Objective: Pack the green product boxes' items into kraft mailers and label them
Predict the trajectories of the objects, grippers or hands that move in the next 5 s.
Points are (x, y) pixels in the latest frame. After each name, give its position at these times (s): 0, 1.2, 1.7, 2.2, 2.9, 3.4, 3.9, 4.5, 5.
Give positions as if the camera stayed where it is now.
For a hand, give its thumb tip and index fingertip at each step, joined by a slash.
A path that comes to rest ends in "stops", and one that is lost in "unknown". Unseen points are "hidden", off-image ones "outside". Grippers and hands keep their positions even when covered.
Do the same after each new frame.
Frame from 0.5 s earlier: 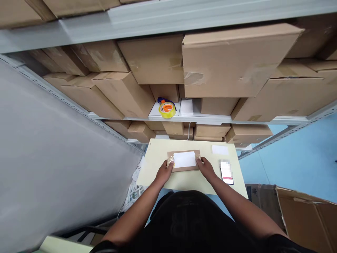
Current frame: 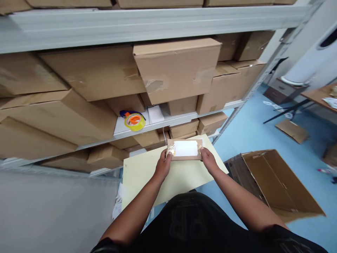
small kraft parcel with white label: (185, 149) (253, 165) (251, 177) (251, 177) hidden hidden hidden hidden hidden
thin white paper strip: hidden hidden (259, 150) hidden hidden outside hidden hidden hidden
left hand: (169, 152)/(169, 149) (300, 147)/(292, 147) (261, 150)/(255, 154) (216, 145)/(214, 148) (188, 183)/(188, 183) outside outside outside unknown

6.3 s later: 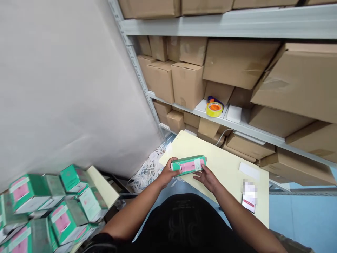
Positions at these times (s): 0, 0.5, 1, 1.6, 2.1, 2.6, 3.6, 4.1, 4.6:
green and pink product box: (189, 165) (203, 160) (200, 156) (199, 156) (198, 159) (196, 155) (195, 156) stops
left hand: (181, 171)/(177, 160) (194, 163)/(194, 157) (196, 154)/(198, 152) (194, 157)/(198, 155) (195, 161)/(199, 155) (194, 159)/(197, 149) (196, 161)/(197, 149) stops
right hand: (202, 164)/(198, 163) (201, 164)/(206, 155) (197, 158)/(203, 150) (205, 155)/(204, 154) (207, 157)/(207, 154) (197, 155)/(201, 155) (198, 156)/(197, 151) (199, 159)/(197, 152) (199, 155)/(200, 145)

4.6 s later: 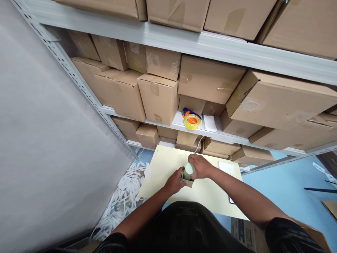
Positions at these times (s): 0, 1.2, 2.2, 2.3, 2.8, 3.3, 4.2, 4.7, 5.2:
mint green bottle: (189, 171) (201, 167) (218, 170) (220, 170) (216, 167) (197, 167) (188, 170) (211, 175) (198, 169)
left hand: (187, 184)/(184, 168) (203, 159)/(202, 152) (226, 168)/(217, 161) (228, 168)/(218, 160) (222, 164)/(214, 159) (202, 172)/(198, 158) (193, 179)/(191, 165) (194, 172)/(195, 164) (185, 171)/(184, 171)
right hand: (192, 177)/(189, 165) (201, 180)/(197, 168) (220, 185)/(217, 172) (222, 183)/(219, 170) (225, 178)/(216, 168) (197, 183)/(201, 167) (197, 176)/(200, 165) (218, 163)/(222, 156) (203, 164)/(210, 155)

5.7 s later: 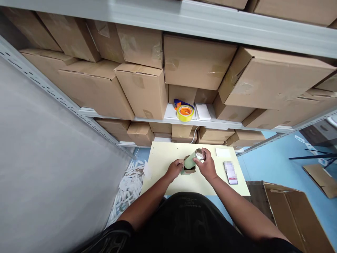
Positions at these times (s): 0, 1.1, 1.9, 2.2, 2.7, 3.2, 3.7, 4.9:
green and pink product box: (188, 169) (190, 168) (190, 167) (178, 157) (165, 147) stops
left hand: (183, 164)/(184, 165) (187, 168)/(189, 164) (187, 170)/(187, 163) (175, 160)/(176, 155) (159, 145)/(161, 142) (158, 155)/(156, 151) (181, 186)/(181, 187) (172, 227)/(173, 224)
right hand: (194, 159)/(201, 150) (197, 175)/(194, 166) (195, 167)/(194, 166) (181, 157)/(182, 159) unknown

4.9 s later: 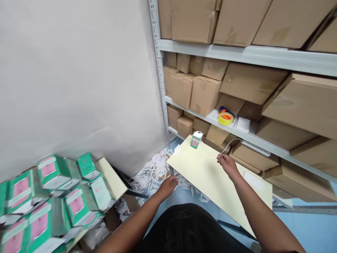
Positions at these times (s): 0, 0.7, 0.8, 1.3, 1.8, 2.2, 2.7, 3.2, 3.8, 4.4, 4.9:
tape dispenser with yellow tape roll: (225, 117) (223, 115) (223, 114) (224, 114) (224, 116) (230, 122) (228, 175) (223, 182) (227, 182) (227, 182) hidden
left hand: (177, 181)/(178, 182) (194, 163)/(194, 165) (190, 160)/(189, 162) (186, 158)/(186, 159) (186, 162)/(186, 164) (187, 162)/(187, 164) (191, 164)/(191, 165) (188, 166)/(188, 167) (189, 171)/(189, 172) (160, 211)/(160, 207) outside
right hand: (217, 157)/(216, 157) (222, 117)/(225, 116) (217, 116)/(223, 116) (222, 113)/(228, 114) (226, 115)/(229, 115) (234, 122)/(238, 122) (233, 179)/(233, 180) (227, 186)/(229, 187) (227, 172)/(225, 170) (193, 176)/(192, 174) (131, 222)/(136, 215)

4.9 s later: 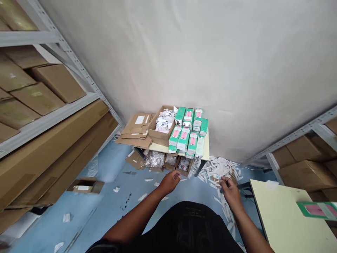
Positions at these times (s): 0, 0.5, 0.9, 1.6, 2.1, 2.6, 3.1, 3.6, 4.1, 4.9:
flattened kraft mailer with white label: (137, 124) (137, 124) (137, 124) (135, 124) (135, 123) (132, 122) (131, 117) (133, 118) (134, 126) (132, 125)
left hand: (180, 177)/(181, 175) (163, 160)/(163, 158) (142, 148)/(142, 148) (126, 132)/(124, 132) (124, 129)/(125, 129) (119, 126)/(121, 125) (115, 120)/(118, 119) (115, 117)/(118, 119) (123, 132)/(124, 130) (120, 128)/(123, 128)
right hand: (221, 180)/(221, 179) (196, 148)/(196, 149) (184, 131)/(183, 133) (154, 130)/(157, 132) (153, 130)/(156, 133) (154, 130)/(157, 133) (150, 134)/(153, 136) (146, 136)/(150, 138) (144, 138)/(147, 141) (136, 138)/(136, 135)

